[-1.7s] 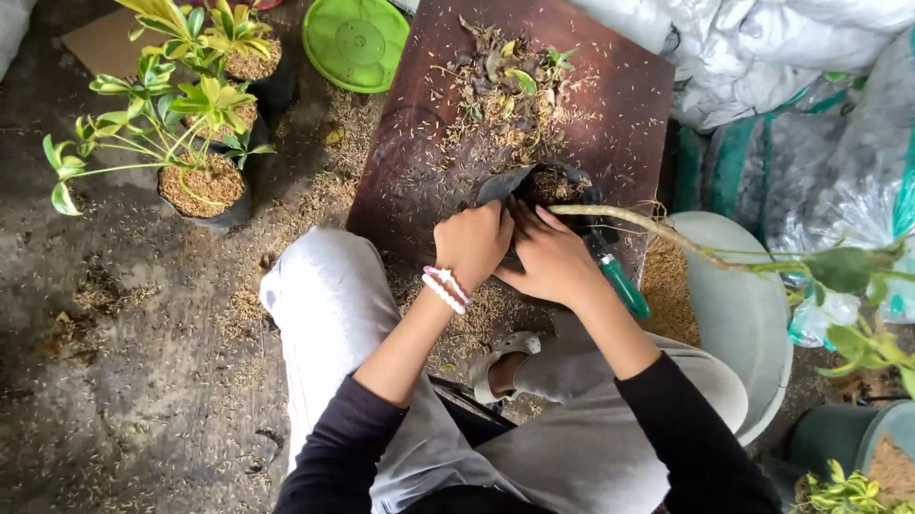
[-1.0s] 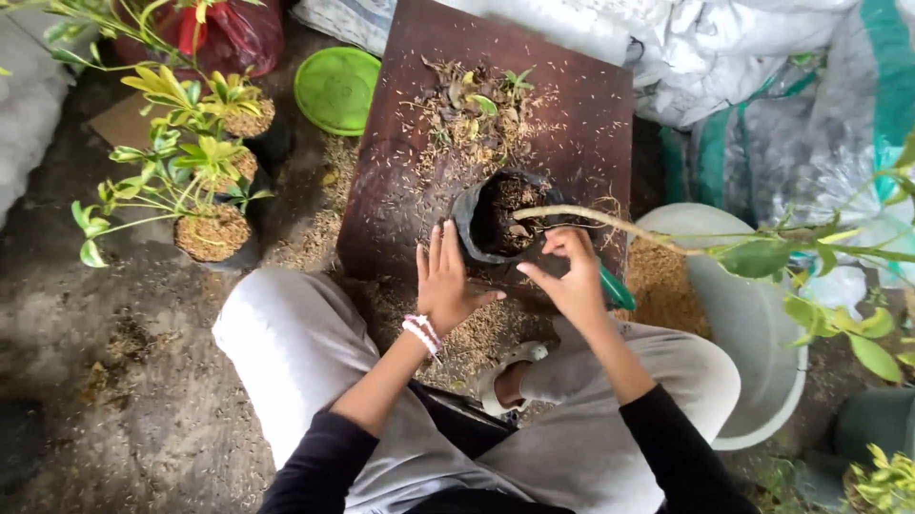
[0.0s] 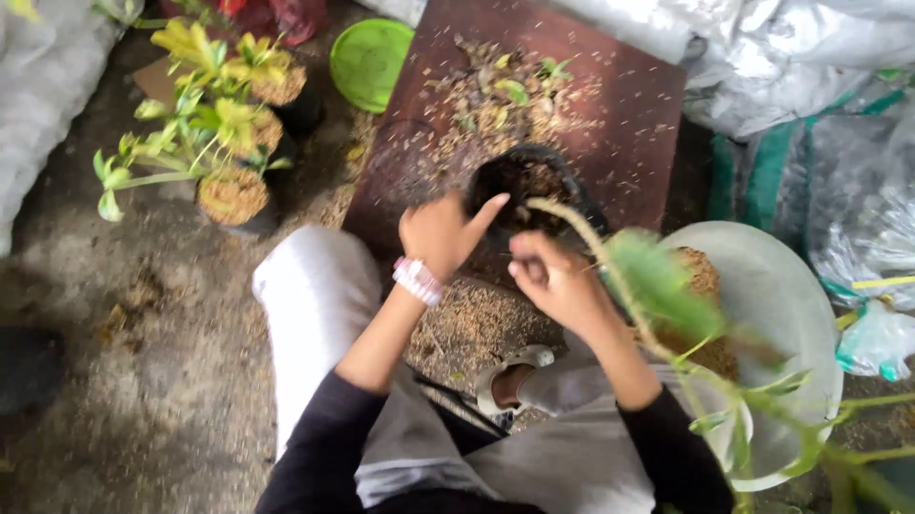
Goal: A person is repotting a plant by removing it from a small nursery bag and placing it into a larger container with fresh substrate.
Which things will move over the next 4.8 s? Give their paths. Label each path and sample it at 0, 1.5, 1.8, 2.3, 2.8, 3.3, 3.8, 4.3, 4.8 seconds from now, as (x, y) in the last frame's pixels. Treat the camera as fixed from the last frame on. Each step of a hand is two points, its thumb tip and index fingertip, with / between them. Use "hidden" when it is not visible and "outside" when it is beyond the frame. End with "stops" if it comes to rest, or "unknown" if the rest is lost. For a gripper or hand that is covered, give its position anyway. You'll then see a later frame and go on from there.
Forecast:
variegated plant in black nursery bag: (529, 200) (519, 194) (520, 187) (520, 187) (521, 208) (535, 221) (540, 218) (533, 213) (531, 209)
left hand: (501, 204)/(461, 221) (480, 183)/(459, 173) (510, 236)/(484, 198) (488, 147)/(492, 146) (472, 145)/(492, 155) (511, 248)/(487, 232) (518, 188)/(500, 196) (519, 186)/(513, 205) (491, 126)/(494, 151)
right hand: (517, 271)/(513, 249) (556, 263)/(571, 226) (542, 215)/(556, 174) (552, 247)/(582, 198) (542, 234)/(552, 227) (590, 198)/(571, 194) (503, 236)/(510, 199) (494, 262)/(522, 251) (509, 249)/(520, 232)

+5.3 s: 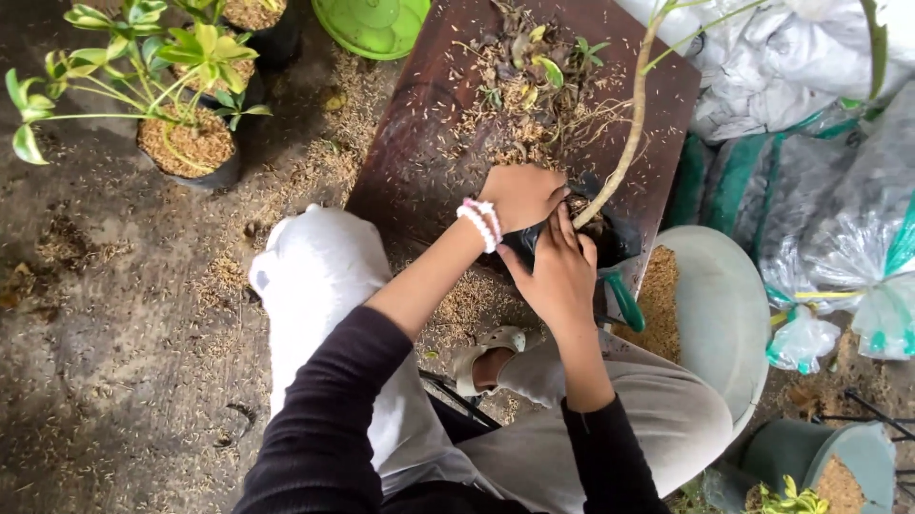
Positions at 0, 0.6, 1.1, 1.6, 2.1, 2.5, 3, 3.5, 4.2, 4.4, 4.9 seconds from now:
variegated plant in black nursery bag: (570, 228) (573, 242) (564, 238) (566, 241) (566, 247) (542, 241) (613, 208) (760, 312) (628, 333) stops
left hand: (561, 191)/(548, 195) (568, 195)/(551, 206) (565, 196)/(562, 193) (577, 192)/(574, 194) (578, 221)/(525, 205) (536, 215)/(490, 211) (625, 166)/(565, 166) (770, 281)/(737, 265) (624, 312)/(606, 312) (623, 316)/(607, 312) (619, 321)/(602, 317)
right hand: (502, 249)/(541, 214) (547, 285)/(556, 260) (554, 258)/(575, 227) (563, 259)/(569, 244) (590, 235)/(603, 232) (576, 225)/(586, 221) (660, 201)/(652, 215) (799, 330)/(796, 337) (644, 351)/(634, 355) (614, 357)/(605, 376) (561, 363)/(567, 355)

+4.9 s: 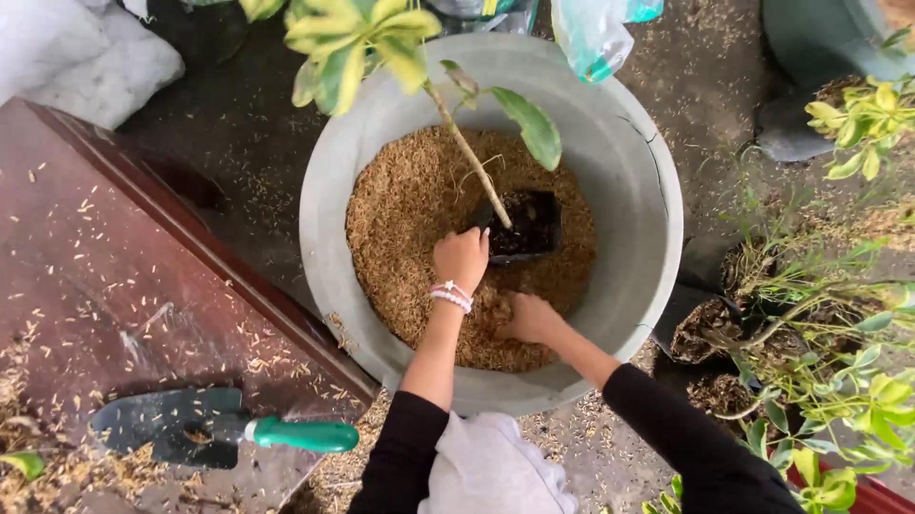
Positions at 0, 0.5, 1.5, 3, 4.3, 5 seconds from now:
variegated plant in black nursery bag: (518, 224) (518, 226) (515, 217) (514, 223) (527, 245) (507, 218)
left hand: (489, 233)/(479, 243) (486, 238)/(479, 240) (510, 254)/(461, 232) (496, 233)/(471, 231) (511, 228)/(509, 219) (473, 204)/(487, 190)
right hand: (495, 331)/(505, 297) (517, 239)/(559, 215) (499, 353)/(491, 328) (532, 248)/(530, 231) (541, 259)/(545, 249) (463, 344)/(452, 313)

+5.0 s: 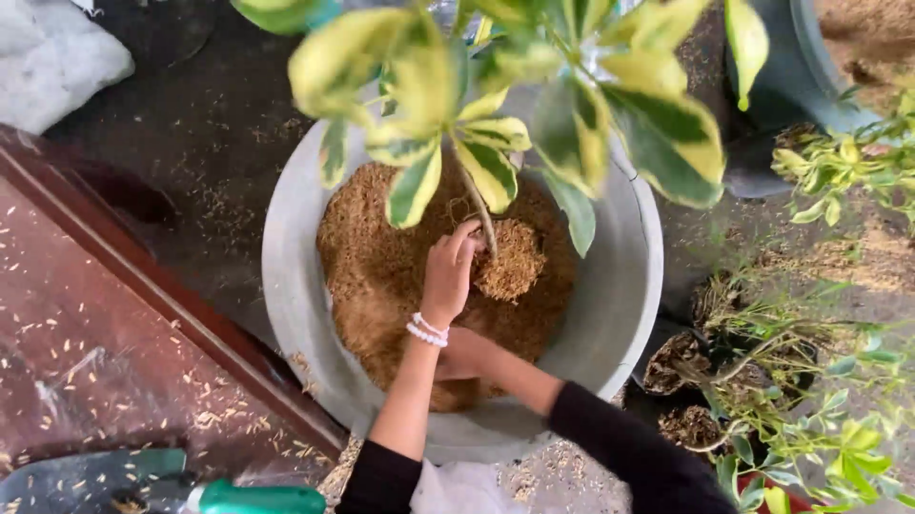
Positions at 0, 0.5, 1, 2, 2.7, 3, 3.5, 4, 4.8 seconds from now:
variegated plant in black nursery bag: (506, 258) (525, 264) (507, 251) (495, 282) (505, 283) (510, 262) (511, 263) (520, 248) (515, 239)
left hand: (475, 243)/(486, 227) (487, 235)/(499, 223) (483, 233)/(494, 217) (477, 258)/(458, 243) (477, 261)/(469, 248) (471, 234)/(474, 229) (483, 283)/(466, 292) (488, 261)/(476, 262) (487, 253)/(468, 249)
right hand: (439, 377)/(429, 343) (522, 248)/(546, 224) (546, 218)/(557, 235) (507, 264)/(520, 258) (536, 274)/(548, 243) (471, 305)/(518, 242) (510, 347)/(511, 289) (510, 298)/(494, 263) (529, 260)/(542, 253)

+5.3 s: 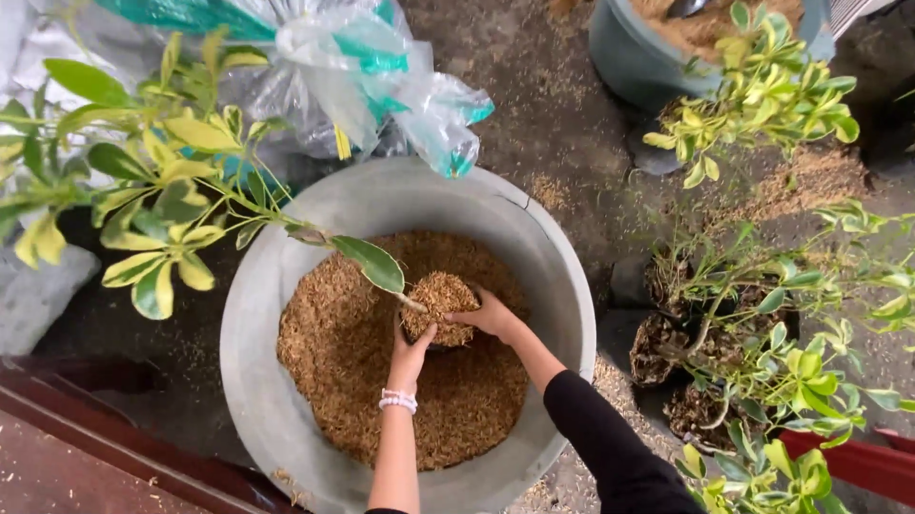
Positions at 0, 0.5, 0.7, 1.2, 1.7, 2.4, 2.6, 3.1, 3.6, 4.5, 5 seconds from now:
variegated plant in black nursery bag: (437, 310) (437, 304) (437, 308) (439, 322) (453, 322) (451, 331) (450, 332) (456, 342) (453, 330) (452, 345) (465, 358)
left hand: (438, 322)/(398, 315) (438, 329)/(399, 316) (451, 336)/(410, 305) (449, 344)/(408, 317) (436, 325)/(415, 315) (417, 323)/(434, 324) (413, 326)/(425, 315) (417, 330)/(429, 319) (416, 335)/(426, 321) (415, 330)/(405, 320) (429, 347)/(421, 339)
right hand: (444, 320)/(464, 288) (438, 316)/(466, 286) (445, 331)/(465, 280) (448, 344)/(463, 297) (455, 317)/(476, 293) (471, 429)/(499, 367) (474, 437)/(475, 399) (454, 322)/(461, 303) (507, 295)/(475, 293) (431, 303)/(447, 298) (479, 281)/(462, 273)

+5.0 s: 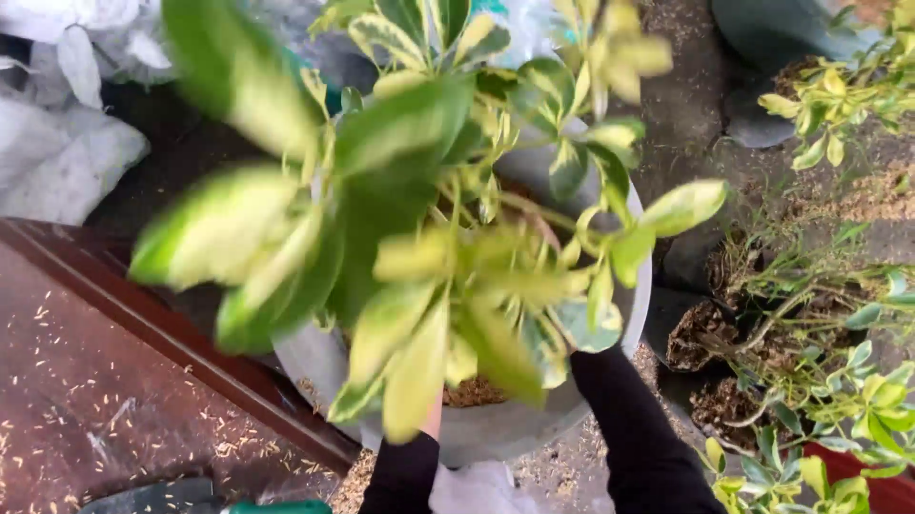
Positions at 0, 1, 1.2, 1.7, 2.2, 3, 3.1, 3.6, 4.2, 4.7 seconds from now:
variegated plant in black nursery bag: (493, 293) (493, 276) (497, 280) (488, 262) (493, 265) (493, 265) (494, 270) (500, 273) (502, 268) (497, 279)
left hand: (467, 272)/(458, 263) (479, 261)/(471, 248) (477, 272)/(467, 257) (480, 241)/(464, 231) (485, 242)/(468, 223) (494, 275)/(446, 261) (493, 273)/(449, 257) (492, 286)/(454, 266) (487, 284)/(457, 281) (455, 295)/(432, 263)
right hand: (524, 219)/(509, 206) (496, 257)/(504, 246) (497, 263)/(496, 252) (488, 246)/(496, 227) (496, 236)/(506, 226) (490, 279)/(535, 228) (488, 279)/(530, 241) (503, 284)/(533, 247) (500, 331)/(505, 272) (518, 249)/(514, 221)

